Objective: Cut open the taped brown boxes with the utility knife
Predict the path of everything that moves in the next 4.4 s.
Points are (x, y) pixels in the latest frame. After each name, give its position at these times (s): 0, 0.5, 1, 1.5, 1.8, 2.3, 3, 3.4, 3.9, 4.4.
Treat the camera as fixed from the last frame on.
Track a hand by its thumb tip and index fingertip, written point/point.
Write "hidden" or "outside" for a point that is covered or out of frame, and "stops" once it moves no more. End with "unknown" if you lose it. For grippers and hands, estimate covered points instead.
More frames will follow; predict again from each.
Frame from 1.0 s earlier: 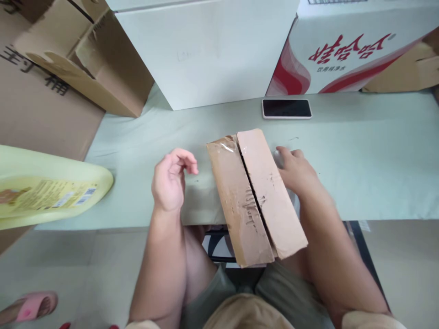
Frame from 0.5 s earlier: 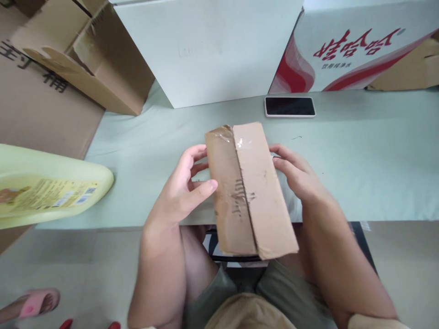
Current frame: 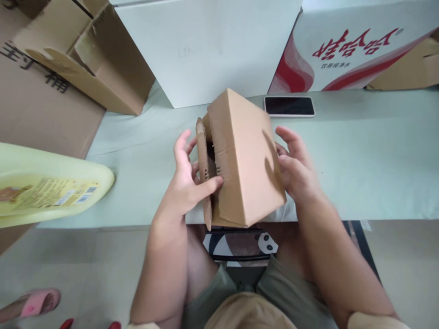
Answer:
small brown taped box with dark scuff marks: (240, 160) (234, 150) (239, 135) (231, 127) (231, 127) (232, 126) (229, 132) (220, 136) (222, 157) (196, 144)
left hand: (221, 182)/(188, 132) (196, 154)/(199, 157) (188, 169)/(166, 130) (209, 177)/(183, 133) (207, 179)/(181, 135) (208, 177)/(185, 138) (175, 159)/(177, 145) unknown
right hand: (274, 156)/(272, 128) (280, 147)/(280, 135) (309, 143)/(291, 125) (262, 164)/(277, 121) (264, 160)/(284, 119) (264, 157)/(290, 117) (282, 140)/(272, 145) (292, 146)/(282, 138) (295, 150)/(282, 146) (283, 145)/(279, 139)

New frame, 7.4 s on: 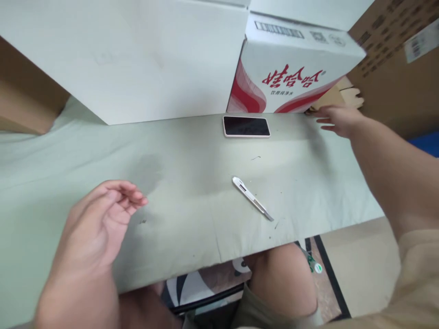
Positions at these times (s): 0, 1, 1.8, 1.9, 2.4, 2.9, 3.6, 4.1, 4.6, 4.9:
small brown taped box with torn corrugated patch: (27, 99) hidden outside (22, 231) (162, 200) (158, 218) (134, 170) (172, 176) (185, 203) (175, 222)
left hand: (128, 191)/(124, 192) outside outside outside (71, 207)/(73, 193) (95, 203)/(91, 175) (28, 212)/(25, 177) (96, 196)/(138, 199) (163, 209)/(155, 209) (109, 196)/(126, 189)

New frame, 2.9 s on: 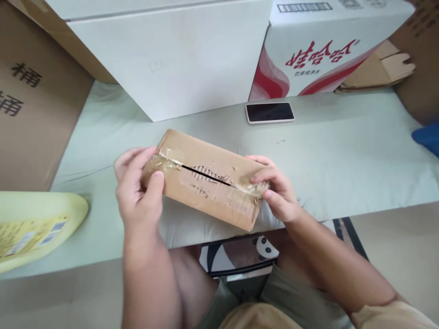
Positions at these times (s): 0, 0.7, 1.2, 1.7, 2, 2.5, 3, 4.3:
small brown taped box with torn corrugated patch: (206, 179) (183, 147) (211, 150) (221, 173) (220, 177) (210, 189) (233, 206) (232, 213)
white utility knife: (281, 178) (281, 178) (281, 178) (281, 178) (281, 178) (268, 166) (295, 138) (256, 203)
left hand: (160, 171)/(155, 151) (124, 175)/(117, 154) (162, 165)/(182, 174) (201, 182)/(194, 184) (165, 169)/(173, 167) (172, 173)/(159, 154) (198, 191)/(192, 159) (205, 198)/(202, 163)
right hand: (260, 193)/(249, 185) (255, 169)/(231, 160) (272, 181)/(248, 146) (256, 192)/(240, 171) (264, 194)/(240, 179) (258, 169)/(258, 158) (290, 139)/(294, 130) (247, 208)/(234, 202)

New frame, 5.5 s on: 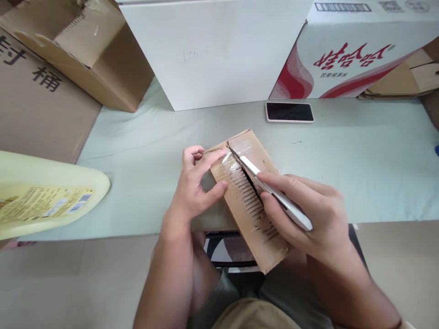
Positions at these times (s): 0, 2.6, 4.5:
small brown taped box with torn corrugated patch: (250, 199) (226, 147) (218, 153)
left hand: (229, 183)/(225, 152) (163, 147)/(156, 131) (156, 149)/(163, 156)
right hand: (268, 196)/(258, 186) (272, 184)/(264, 162) (318, 144)/(293, 152)

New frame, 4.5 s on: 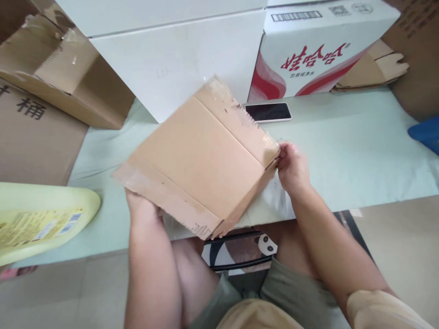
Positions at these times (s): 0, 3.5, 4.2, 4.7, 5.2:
small brown taped box with torn corrugated patch: (200, 160) (361, 74) stops
small brown box with shiny taped seam: (69, 75) (69, 75) (59, 111) (52, 140) (149, 167)
left hand: (138, 164)/(147, 170) (98, 167)/(134, 163) (82, 177)/(102, 182) (48, 178)/(74, 187) (85, 160)/(107, 150)
right hand: (288, 142)/(271, 151) (310, 105)/(311, 97) unknown

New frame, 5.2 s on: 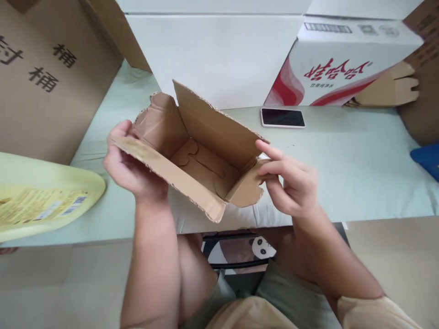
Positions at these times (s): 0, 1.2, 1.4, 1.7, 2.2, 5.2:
small brown box with shiny taped seam: (192, 154) (238, 151) (238, 152) (235, 153) (234, 154) (284, 152)
right hand: (269, 178)/(253, 180) (265, 172)/(256, 158) (272, 172)/(257, 156) (282, 170)/(258, 156) (277, 171)/(256, 157) (276, 171)/(259, 173)

